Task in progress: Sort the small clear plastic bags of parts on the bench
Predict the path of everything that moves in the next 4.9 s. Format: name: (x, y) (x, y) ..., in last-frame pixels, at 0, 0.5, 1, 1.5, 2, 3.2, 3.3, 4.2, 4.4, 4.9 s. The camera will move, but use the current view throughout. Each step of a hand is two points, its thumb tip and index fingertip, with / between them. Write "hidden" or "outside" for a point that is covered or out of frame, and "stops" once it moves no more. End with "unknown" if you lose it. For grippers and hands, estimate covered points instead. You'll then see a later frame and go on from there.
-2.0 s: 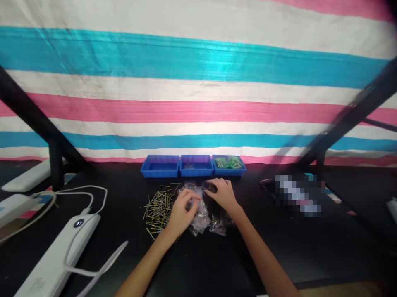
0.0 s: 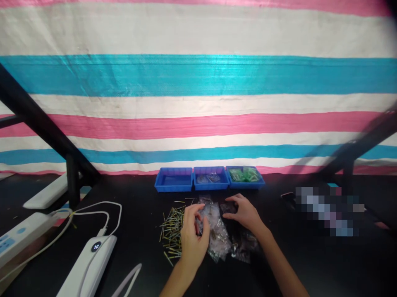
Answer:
small clear plastic bag of parts: (228, 208) (225, 208) (213, 218) (210, 211) (217, 183) hidden hidden hidden hidden hidden
small clear plastic bag of parts: hidden hidden hidden hidden hidden (209, 204) (209, 204) (211, 206) (209, 213) (208, 211)
left hand: (204, 218)/(204, 208) (209, 218)/(208, 208) (215, 219)/(214, 219) (208, 216)/(210, 213) (200, 211)/(201, 204) (199, 212)/(201, 208) (197, 211)/(200, 207) (204, 210)/(200, 198) (209, 214)/(207, 207) (205, 212)/(205, 215)
right hand: (225, 214)/(226, 202) (229, 201)/(230, 204) (218, 223)/(215, 213) (216, 219)/(215, 217) (223, 188)/(220, 183) (209, 207)/(212, 195) (208, 209)/(211, 197) (213, 202)/(212, 201) (207, 219)/(205, 213) (214, 209)/(212, 212)

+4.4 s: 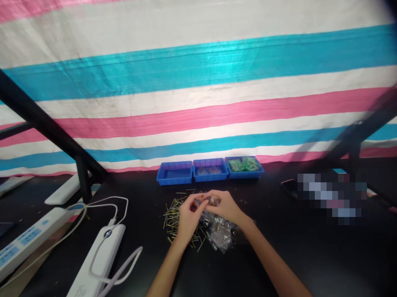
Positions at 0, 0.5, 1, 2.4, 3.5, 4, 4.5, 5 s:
small clear plastic bag of parts: (207, 200) (206, 199) (217, 175) hidden hidden hidden hidden hidden
small clear plastic bag of parts: hidden hidden hidden hidden (225, 200) (228, 186) hidden hidden
left hand: (207, 201)/(205, 196) (203, 200)/(203, 202) (201, 197)/(199, 191) (199, 198)/(197, 192) (228, 243)/(215, 240) (229, 238)/(230, 228) (215, 212)/(217, 208) (219, 215)/(222, 211)
right hand: (205, 206)/(204, 201) (211, 196)/(209, 200) (220, 181)/(215, 179) (231, 176)/(225, 175) (222, 210)/(220, 196) (230, 188)/(227, 184) (232, 193)/(230, 186) (222, 202)/(219, 196)

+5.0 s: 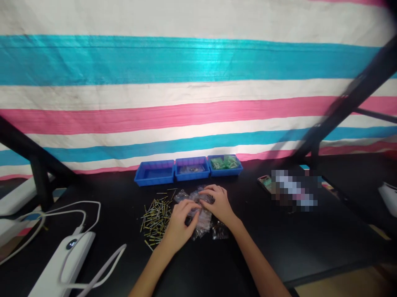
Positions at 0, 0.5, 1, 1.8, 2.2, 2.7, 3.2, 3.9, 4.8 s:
small clear plastic bag of parts: (197, 199) (189, 202) hidden hidden hidden hidden hidden hidden hidden
left hand: (197, 213)/(201, 210) (194, 208)/(192, 197) (193, 208)/(192, 205) (189, 205)/(187, 203) (190, 205)/(189, 203) (189, 206)/(189, 204) (188, 205)/(188, 203) (187, 203)/(187, 202) (186, 205)/(192, 201)
right hand: (202, 201)/(199, 194) (198, 203)/(196, 202) (291, 210)/(292, 200) (284, 209)/(287, 198) (293, 214)/(297, 206) (297, 213)/(300, 204) (297, 209)/(310, 203) (297, 198)/(300, 191) (286, 195)/(285, 189)

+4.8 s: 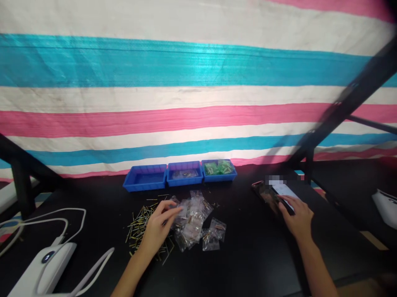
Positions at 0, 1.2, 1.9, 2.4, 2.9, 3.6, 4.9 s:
right hand: (280, 203)/(280, 197) (273, 205)/(272, 196) (281, 205)/(274, 199) (288, 206)/(280, 205) (291, 206)/(282, 203) (293, 205)/(282, 201) (294, 206)/(284, 207)

